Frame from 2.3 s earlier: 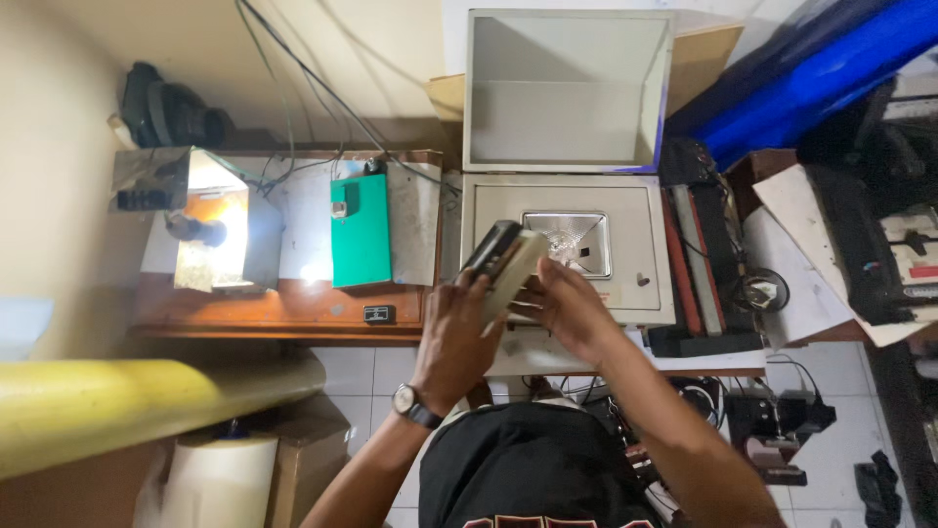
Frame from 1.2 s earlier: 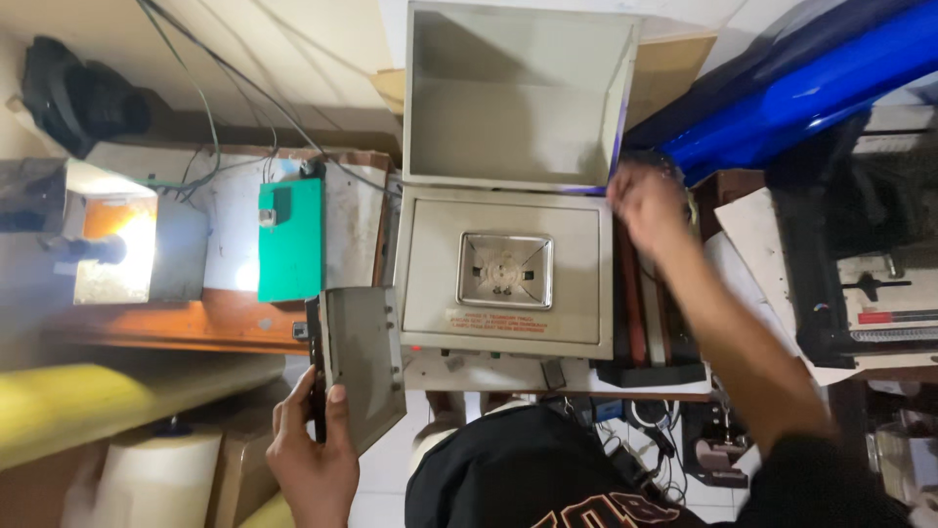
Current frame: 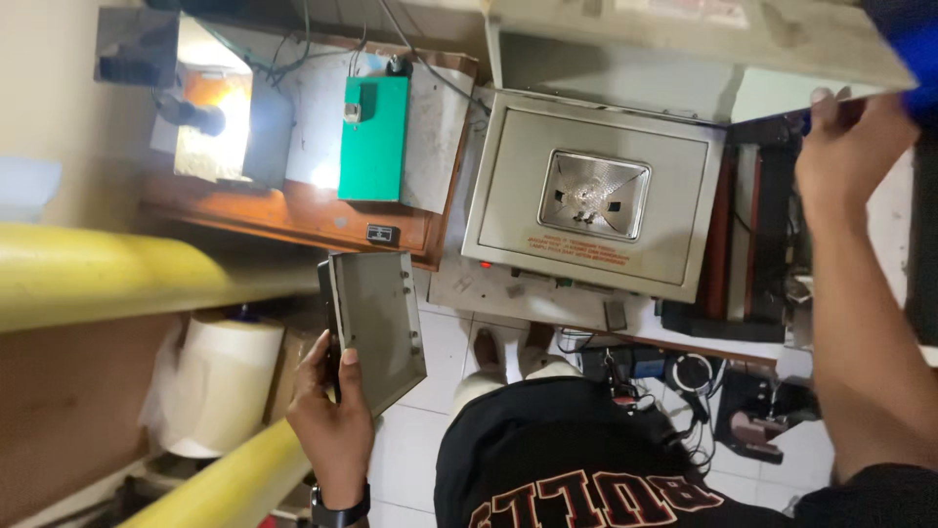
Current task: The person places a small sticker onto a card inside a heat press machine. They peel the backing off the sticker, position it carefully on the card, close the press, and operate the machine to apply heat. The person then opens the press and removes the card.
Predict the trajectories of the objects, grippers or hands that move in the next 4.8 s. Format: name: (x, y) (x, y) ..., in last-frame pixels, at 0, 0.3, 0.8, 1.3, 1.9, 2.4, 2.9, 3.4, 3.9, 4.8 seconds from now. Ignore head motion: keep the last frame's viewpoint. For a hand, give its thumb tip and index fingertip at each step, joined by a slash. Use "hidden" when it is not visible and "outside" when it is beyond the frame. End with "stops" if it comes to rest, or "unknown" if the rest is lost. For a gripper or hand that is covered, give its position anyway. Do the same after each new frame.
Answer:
metal exposure tray with black-framed glass cover: (374, 330) (358, 328) (348, 340) (354, 341) (376, 310) (402, 264) (613, 183) (629, 144) (631, 131) (619, 142)
beige hinged machine lid with label: (689, 44) (666, 96) (626, 167) (619, 171) (613, 177) (611, 172) stops
left hand: (348, 364)/(328, 344) (328, 361)/(308, 338) (318, 373)/(301, 351) (329, 368)/(312, 344) (348, 342)/(331, 315) (375, 296)/(356, 260) (582, 249)/(586, 192) (611, 226)/(631, 197) (604, 219)/(631, 196) (596, 240)/(616, 217)
right hand: (826, 91)/(846, 120) (812, 189)/(811, 176) (760, 223)/(761, 245) (737, 237)/(721, 272) (718, 257)/(720, 284) (705, 252)/(746, 264) (727, 164)/(683, 193) (703, 210)/(698, 223) (688, 225)/(677, 229) (678, 182)/(712, 160)

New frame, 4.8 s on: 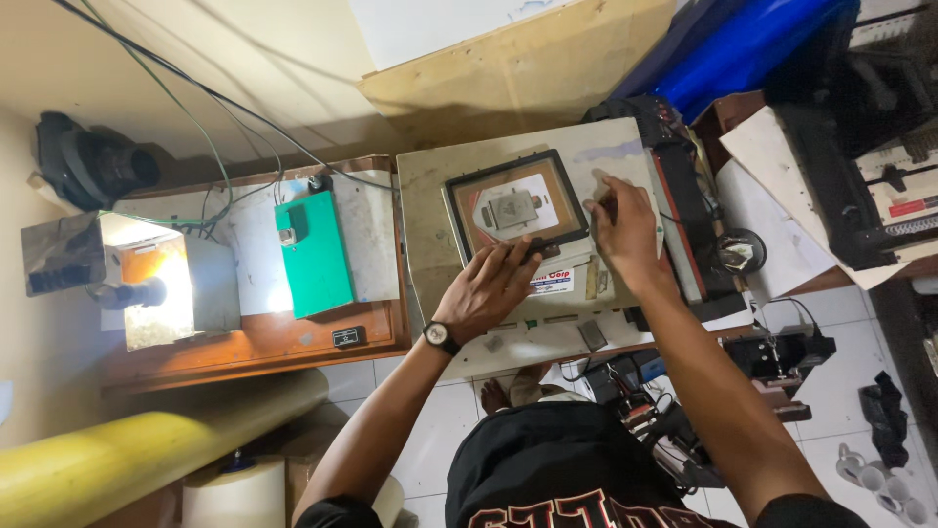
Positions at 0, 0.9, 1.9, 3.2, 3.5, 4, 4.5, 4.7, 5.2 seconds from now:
metal exposure tray with black-framed glass cover: (514, 207) (519, 214) (508, 219) (518, 221) (517, 240) stops
black rectangular stamp pad: (511, 208) (513, 208) (532, 239) (708, 413) (666, 456) outside outside outside outside
translucent paper with round logo: (511, 208) (513, 208) (532, 239) (711, 414) (666, 456) outside outside outside outside
left hand: (531, 291)/(540, 267) (493, 259)/(511, 245) (482, 182)/(492, 169) (523, 288)/(530, 270) (596, 470)/(574, 346) (606, 526)/(587, 426) outside/(573, 468) outside/(565, 485) outside/(557, 482)
right hand: (588, 212)/(607, 186) (588, 254)/(588, 241) (555, 267)/(544, 218) (675, 390)/(895, 396) (660, 441)/(794, 398) outside outside outside outside

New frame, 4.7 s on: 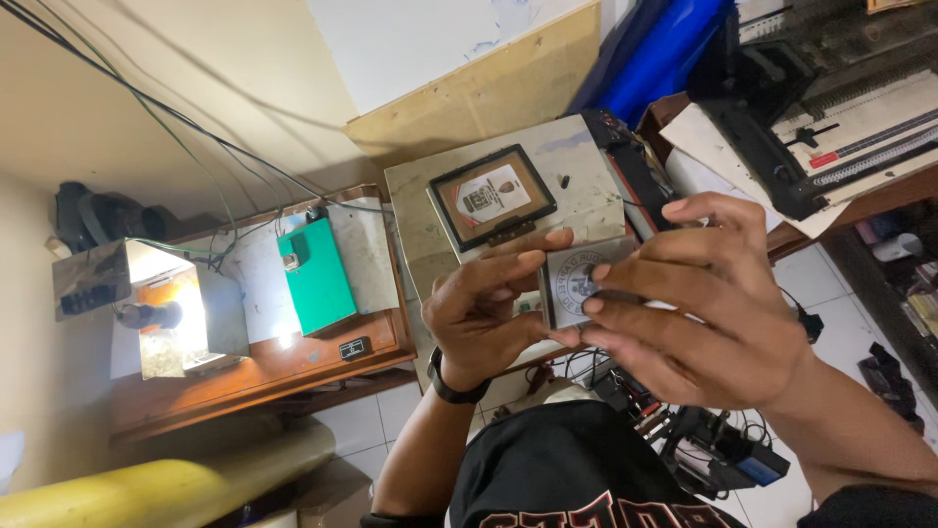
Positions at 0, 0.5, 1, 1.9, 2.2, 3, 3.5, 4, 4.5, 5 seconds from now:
black rectangular stamp pad: (589, 283) (588, 282) (591, 276) (584, 232) (585, 230) (576, 237) (578, 250) (576, 262) (584, 278) (563, 303)
translucent paper with round logo: (586, 283) (585, 281) (588, 275) (584, 224) (585, 222) (584, 219) (582, 221) (587, 231) (607, 248) (645, 232)
left hand: (569, 344)/(536, 270) (568, 353)/(529, 271) (574, 353)/(531, 275) (585, 310)/(516, 227) (581, 308)/(517, 229) (571, 307)/(512, 234) (583, 312)/(512, 239) (578, 322)/(508, 252) (581, 337)/(516, 270) (543, 364)/(499, 285)
right hand: (595, 345)/(594, 322) (597, 348)/(582, 322) (602, 342)/(589, 323) (607, 276)/(608, 261) (608, 273)/(608, 259) (613, 253)/(613, 245) (634, 243)/(630, 240) (638, 247)/(633, 249) (660, 259)/(650, 254) (702, 225)/(690, 227)

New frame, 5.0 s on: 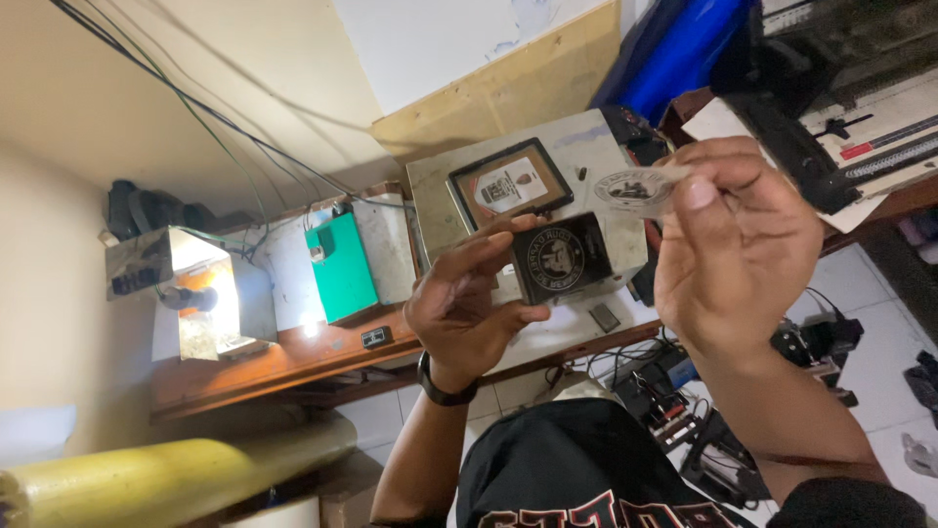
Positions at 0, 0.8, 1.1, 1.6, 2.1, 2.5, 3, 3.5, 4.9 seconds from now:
black rectangular stamp pad: (560, 258) (522, 306) (535, 304) (548, 301) (568, 294) (567, 294) (566, 296) (565, 296) hidden
translucent paper with round logo: (638, 189) (589, 304) (599, 305) (614, 302) (638, 299) stops
left hand: (546, 325)/(503, 249) (489, 307)/(526, 263) (505, 298)/(540, 258) (515, 297)/(556, 255) (536, 289)/(582, 243) (530, 292)/(578, 244) (528, 290)/(573, 241) (527, 294)/(574, 242) (620, 286)/(610, 281)
right hand: (698, 187)/(689, 192) (615, 295)/(620, 302) (626, 297)/(626, 300) (641, 293)/(641, 300) (668, 291)/(669, 300) (677, 286)/(677, 295) (676, 288)/(676, 294) (673, 290)/(672, 294) (676, 297)/(671, 300)

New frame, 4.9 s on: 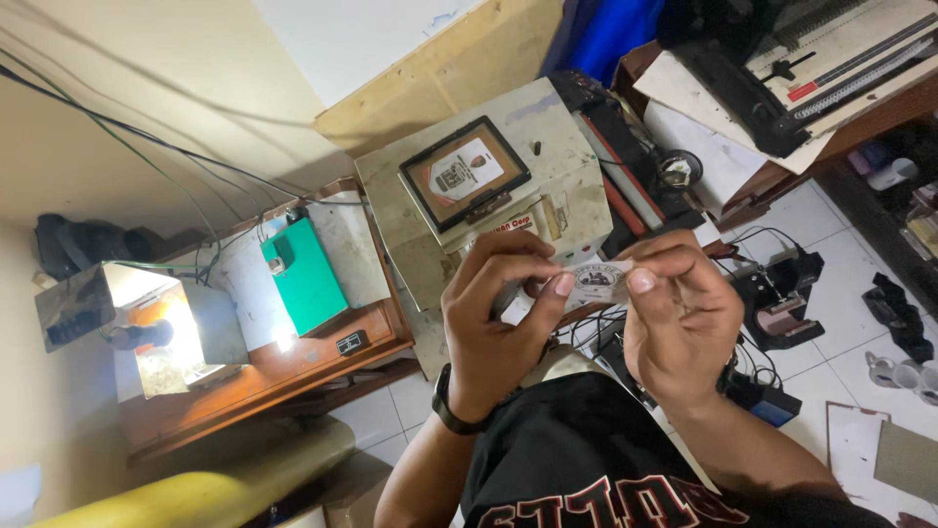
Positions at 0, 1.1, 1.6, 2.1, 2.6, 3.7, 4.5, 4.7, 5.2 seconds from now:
black rectangular stamp pad: hidden hidden hidden hidden (500, 281) (470, 297) (405, 333) (380, 342) (348, 360)
translucent paper with round logo: (595, 282) (621, 292) (625, 286) (613, 282) (597, 277) (509, 320) (430, 372) (393, 382) (354, 399)
left hand: (571, 279)/(561, 276) (597, 286)/(589, 289) (605, 283)/(598, 279) (596, 277)/(582, 271) (553, 271)/(561, 260) (431, 300)/(448, 277) (365, 341)/(378, 323) (335, 352)/(351, 335) (332, 392)/(329, 372)
right hand: (632, 278)/(628, 282) (664, 302)/(653, 297) (664, 283)/(651, 282) (650, 279)/(640, 279) (639, 269)/(633, 271) (518, 300)/(520, 305) (434, 361)/(437, 360) (399, 371)/(403, 368) (355, 392)/(356, 393)

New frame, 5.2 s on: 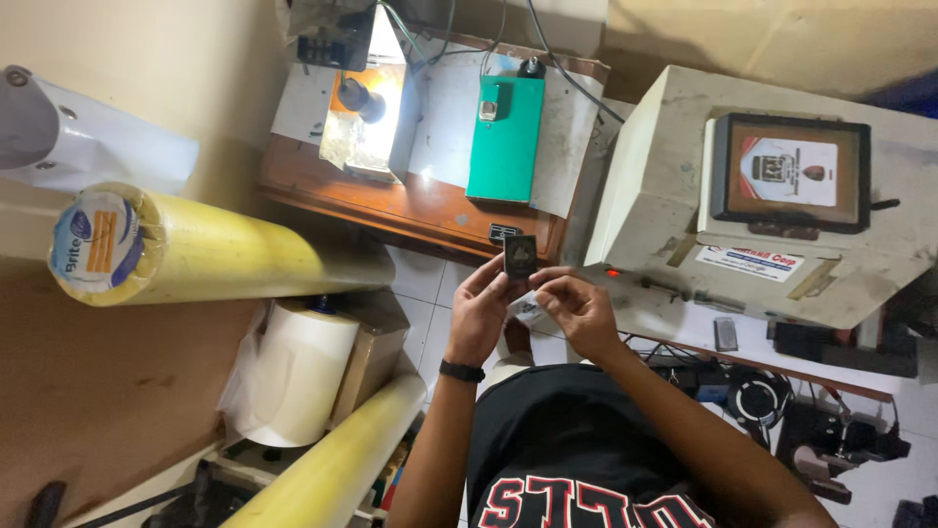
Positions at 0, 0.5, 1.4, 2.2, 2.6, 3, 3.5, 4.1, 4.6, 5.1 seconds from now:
black rectangular stamp pad: (520, 255) (473, 243) (475, 227) stops
translucent paper with round logo: (533, 309) (472, 289) (477, 279) (655, 334) (668, 324) (678, 323) (692, 315) stops
left hand: (508, 283)/(512, 260) (458, 258)/(456, 250) (460, 239)/(456, 233) (473, 267)/(476, 272) (613, 327)/(608, 309) (634, 321)/(625, 290) (638, 322)/(629, 296) stops
right hand: (538, 304)/(538, 305) (476, 284)/(477, 286) (479, 274)/(477, 273) (665, 328)/(665, 332) (695, 326)/(692, 336) (701, 325)/(692, 333) (679, 341)/(679, 336) (658, 325)/(663, 313) (656, 325)/(662, 311) (649, 320)/(654, 303)

